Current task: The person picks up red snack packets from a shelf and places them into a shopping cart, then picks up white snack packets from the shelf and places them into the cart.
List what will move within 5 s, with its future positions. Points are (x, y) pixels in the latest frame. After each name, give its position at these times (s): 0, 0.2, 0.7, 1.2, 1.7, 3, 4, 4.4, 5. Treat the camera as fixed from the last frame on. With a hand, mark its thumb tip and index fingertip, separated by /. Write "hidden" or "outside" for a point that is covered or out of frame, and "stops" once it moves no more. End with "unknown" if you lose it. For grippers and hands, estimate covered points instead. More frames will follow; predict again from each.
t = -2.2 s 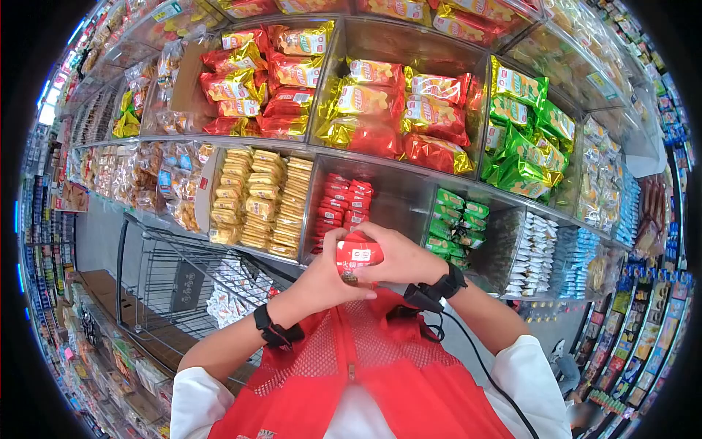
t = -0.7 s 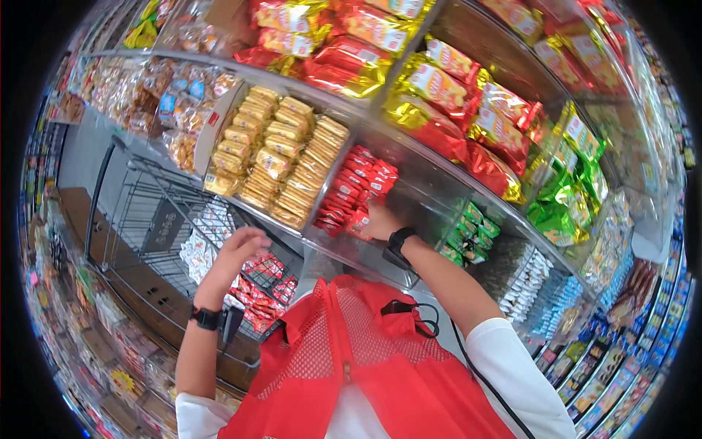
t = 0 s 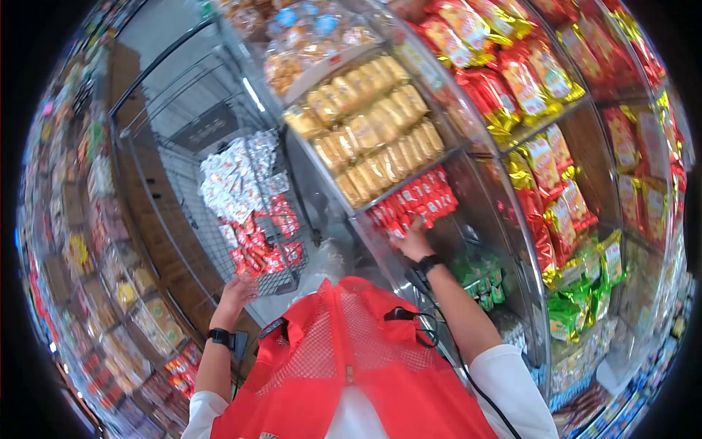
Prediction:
first stack of red snack packets: (401, 228) (407, 235) hidden hidden hidden hidden hidden hidden (413, 274)
second stack of red snack packets: hidden hidden hidden hidden (258, 257) (222, 324) (232, 314) (281, 319) (331, 309)
left hand: (246, 281)/(251, 280) (242, 299)/(243, 296) (196, 275)/(180, 268) (197, 254)/(194, 248) (198, 256)/(197, 251) (168, 369)/(174, 352) (198, 352)/(203, 329) (215, 342)/(246, 330) (317, 337)/(331, 317)
right hand: (391, 240)/(416, 216) (408, 239)/(425, 221) (290, 252)/(285, 242) (247, 253)/(252, 239) (245, 255)/(248, 247) (226, 393)/(235, 369) (227, 393)/(215, 382) (282, 392)/(279, 379) (326, 342)/(346, 310)

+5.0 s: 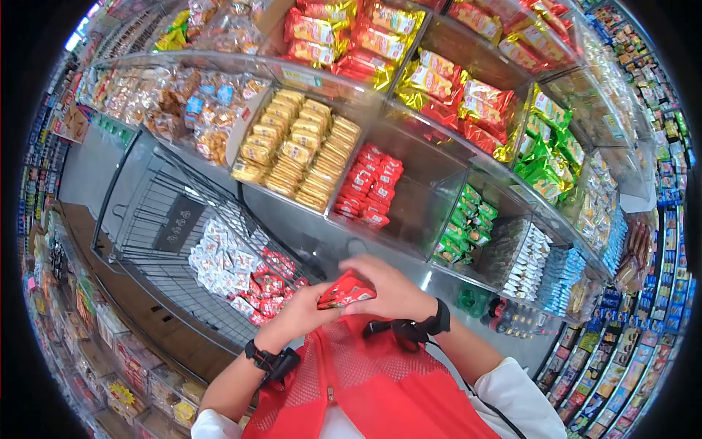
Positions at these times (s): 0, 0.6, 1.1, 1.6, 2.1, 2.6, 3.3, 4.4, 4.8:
second stack of red snack packets: (347, 292) (367, 213) (369, 216) stops
left hand: (343, 311)/(346, 290) (255, 306)/(260, 300) (253, 358)/(255, 349) (256, 364)/(258, 357) (260, 377)/(263, 370) (262, 374)/(265, 366) (262, 376)/(264, 370) (271, 386)/(272, 381) (273, 315)/(257, 305)
right hand: (349, 305)/(347, 268) (370, 222)/(371, 206) (376, 224)/(379, 212) (397, 169)/(399, 183) (403, 176)/(397, 175) (398, 179)/(395, 175) (397, 181)/(393, 180) (393, 174)/(388, 182) (369, 249)/(373, 235)

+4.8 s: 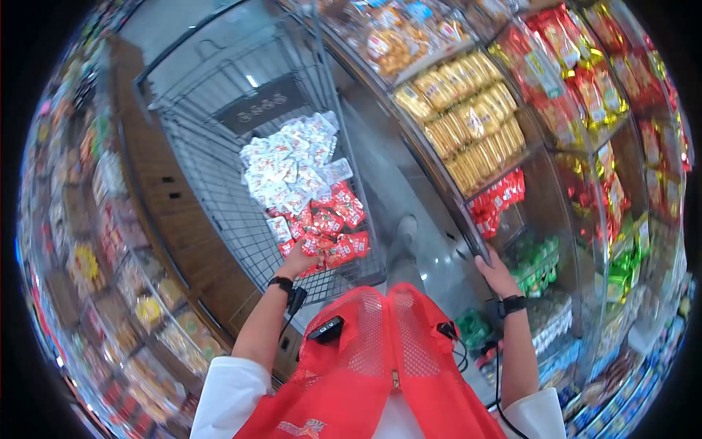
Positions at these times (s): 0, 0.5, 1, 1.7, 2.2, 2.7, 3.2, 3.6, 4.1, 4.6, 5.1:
third stack of red snack packets: hidden hidden (346, 247) (315, 251) (295, 249) (345, 268) (540, 296) (569, 280) (592, 255) (595, 226) (541, 191)
left hand: (321, 259)/(305, 237) (340, 262)/(323, 237) (349, 261)/(346, 245) (312, 255)/(314, 231) (291, 248)/(288, 230) (333, 271)/(330, 224) (540, 303)/(534, 254) (570, 289)/(563, 245) (585, 267)/(590, 221) (587, 224)/(590, 202) (541, 177)/(542, 168)
right hand: (481, 256)/(485, 244) (482, 254)/(486, 242) (485, 254)/(489, 242) (484, 253)/(488, 245) (485, 253)/(490, 245) (487, 281)/(513, 260) (552, 302)/(564, 271) (586, 278)/(585, 259) (609, 255)/(604, 242) (603, 238)/(619, 227) (555, 200)/(560, 197)

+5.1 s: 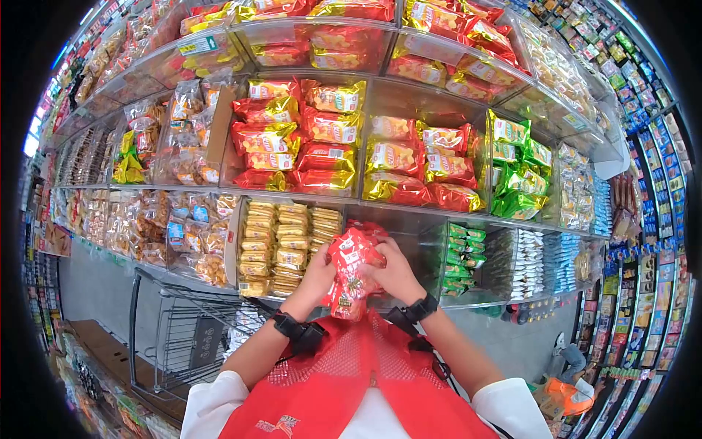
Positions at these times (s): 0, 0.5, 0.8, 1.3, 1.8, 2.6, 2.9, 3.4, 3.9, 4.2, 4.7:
third stack of red snack packets: (351, 271) (323, 251) (324, 249) (354, 247) (352, 283) (370, 266) (361, 278) (430, 269) (468, 275) (475, 283) (470, 308)
left hand: (344, 260)/(342, 247) (306, 250)/(302, 232) (311, 245)/(305, 227) (333, 255)/(322, 225) (344, 302)/(347, 264) (348, 264)/(349, 225) (339, 236)/(347, 230) (262, 222)/(257, 220) (335, 252)/(333, 239) (484, 311)/(486, 275) (472, 315)/(479, 285)
right hand: (362, 269)/(371, 253) (347, 235)/(345, 223) (340, 243)/(338, 239) (364, 243)/(358, 236) (365, 266)/(357, 261) (390, 278)/(385, 261) (377, 286)/(369, 271) (441, 275)/(438, 261) (483, 290)/(479, 264) (482, 294)/(483, 263) (591, 340)/(599, 329)

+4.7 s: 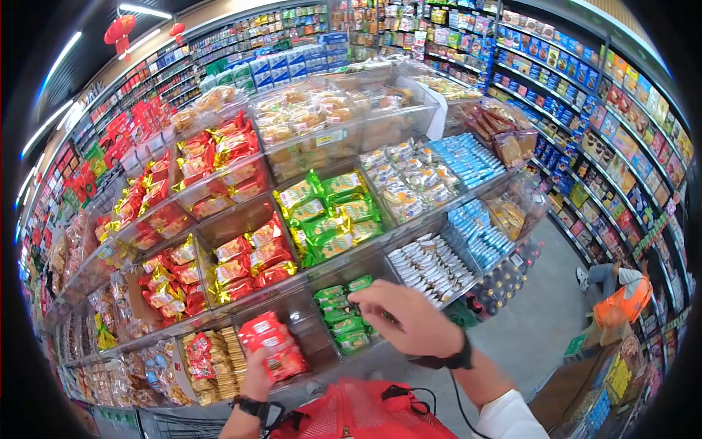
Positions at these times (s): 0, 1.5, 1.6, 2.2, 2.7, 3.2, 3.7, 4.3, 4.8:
third stack of red snack packets: (272, 346) (273, 378) (274, 376) (298, 362) (291, 359) (276, 320) hidden hidden hidden
single red snack packet: (197, 347) (197, 347) (197, 347) (197, 347) (197, 347) (197, 347) (192, 351) (185, 357) (242, 350)
left hand: (274, 350)/(276, 327) (286, 368)/(295, 355) (292, 369)/(294, 356) (309, 371)/(303, 355) (306, 369)/(299, 360) (231, 374)/(221, 370) (200, 351)/(184, 345) (179, 360)/(175, 356) (229, 351)/(223, 349)
right hand: (368, 318)/(356, 303) (296, 396)/(258, 343) (291, 395)/(260, 344) (310, 369)/(298, 348) (300, 369)/(290, 352) (284, 326)/(284, 314) (303, 328)/(307, 324) (306, 332)/(312, 330) (258, 324)/(257, 319)

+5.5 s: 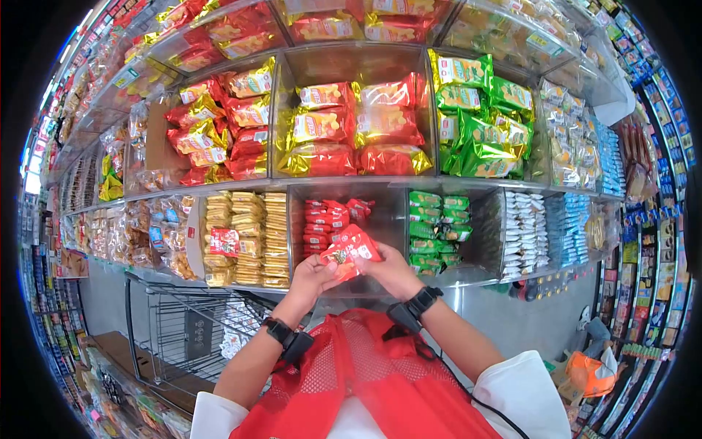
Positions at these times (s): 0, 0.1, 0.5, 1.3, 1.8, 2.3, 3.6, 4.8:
single red snack packet: (349, 252) (353, 249) (364, 223) (359, 219) (360, 217) (339, 214) hidden hidden
single red snack packet: (224, 241) (224, 241) (224, 241) (224, 241) (224, 241) (224, 240) (360, 229) (360, 224)
left hand: (335, 262)/(332, 261) (337, 263)/(335, 261) (313, 263)/(313, 259) (314, 262)/(313, 258) (311, 267)/(309, 261) (222, 239)/(208, 232) (316, 245)/(314, 242) (315, 246)/(313, 243)
right hand: (357, 260)/(355, 246) (359, 249)/(357, 244) (363, 227)/(370, 220) (351, 221)/(369, 211) (357, 225)/(368, 224) (364, 220)/(357, 221) (351, 231)/(357, 226) (373, 228)/(382, 224)

